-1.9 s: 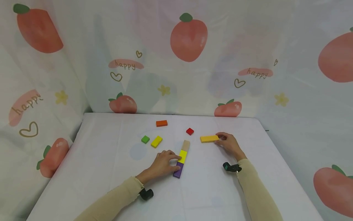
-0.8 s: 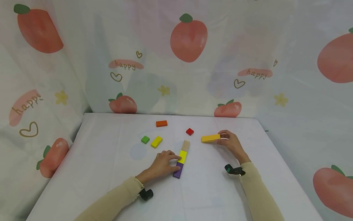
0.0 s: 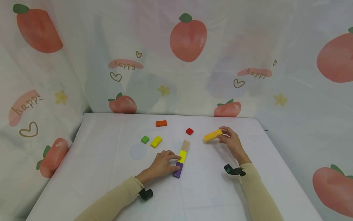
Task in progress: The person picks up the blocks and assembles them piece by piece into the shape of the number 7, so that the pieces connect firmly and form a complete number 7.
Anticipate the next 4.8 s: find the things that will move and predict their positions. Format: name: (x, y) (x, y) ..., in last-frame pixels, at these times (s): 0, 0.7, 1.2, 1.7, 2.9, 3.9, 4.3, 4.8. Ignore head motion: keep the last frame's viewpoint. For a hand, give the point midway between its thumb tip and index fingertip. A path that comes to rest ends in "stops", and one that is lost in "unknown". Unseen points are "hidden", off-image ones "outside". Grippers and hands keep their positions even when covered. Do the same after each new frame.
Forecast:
long orange-yellow block: (213, 135) (214, 136) (214, 136) (213, 137) (204, 140) (199, 136) (198, 135) (195, 133)
right hand: (224, 131) (225, 130) (224, 129) (223, 130) (213, 132) (208, 128) (207, 128) (205, 127)

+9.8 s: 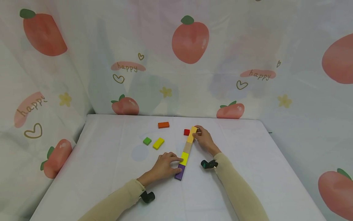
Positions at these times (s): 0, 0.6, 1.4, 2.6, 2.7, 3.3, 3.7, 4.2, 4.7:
purple block: (180, 173) (180, 173) (180, 173) (180, 173) (180, 173) (180, 173) (179, 176) (179, 180) (179, 181)
yellow block: (184, 158) (184, 158) (184, 158) (184, 158) (184, 158) (184, 158) (184, 162) (183, 165) (183, 166)
plain wooden block: (188, 147) (188, 147) (188, 147) (188, 147) (188, 147) (188, 147) (187, 151) (187, 154) (187, 154)
left hand: (189, 165) (189, 165) (189, 165) (189, 165) (189, 165) (189, 166) (189, 169) (188, 173) (188, 168)
right hand: (200, 130) (201, 131) (201, 131) (201, 132) (201, 132) (201, 134) (200, 135) (199, 138) (199, 138)

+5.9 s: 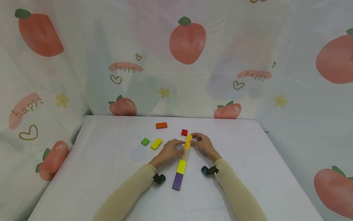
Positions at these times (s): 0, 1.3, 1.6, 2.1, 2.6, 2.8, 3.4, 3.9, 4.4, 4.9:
right hand: (197, 138) (199, 133) (197, 132) (194, 131) (193, 132) (193, 132) (192, 132) (194, 130) (197, 130) (199, 130)

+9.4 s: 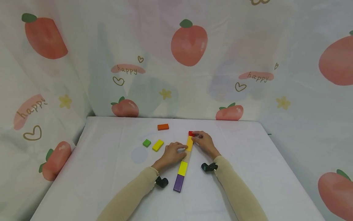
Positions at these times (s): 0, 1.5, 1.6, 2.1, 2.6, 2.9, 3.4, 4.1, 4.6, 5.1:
left hand: (193, 150) (170, 143) (169, 143) (164, 144) (163, 146) (163, 147) (163, 147) (163, 149) (163, 148) (164, 145)

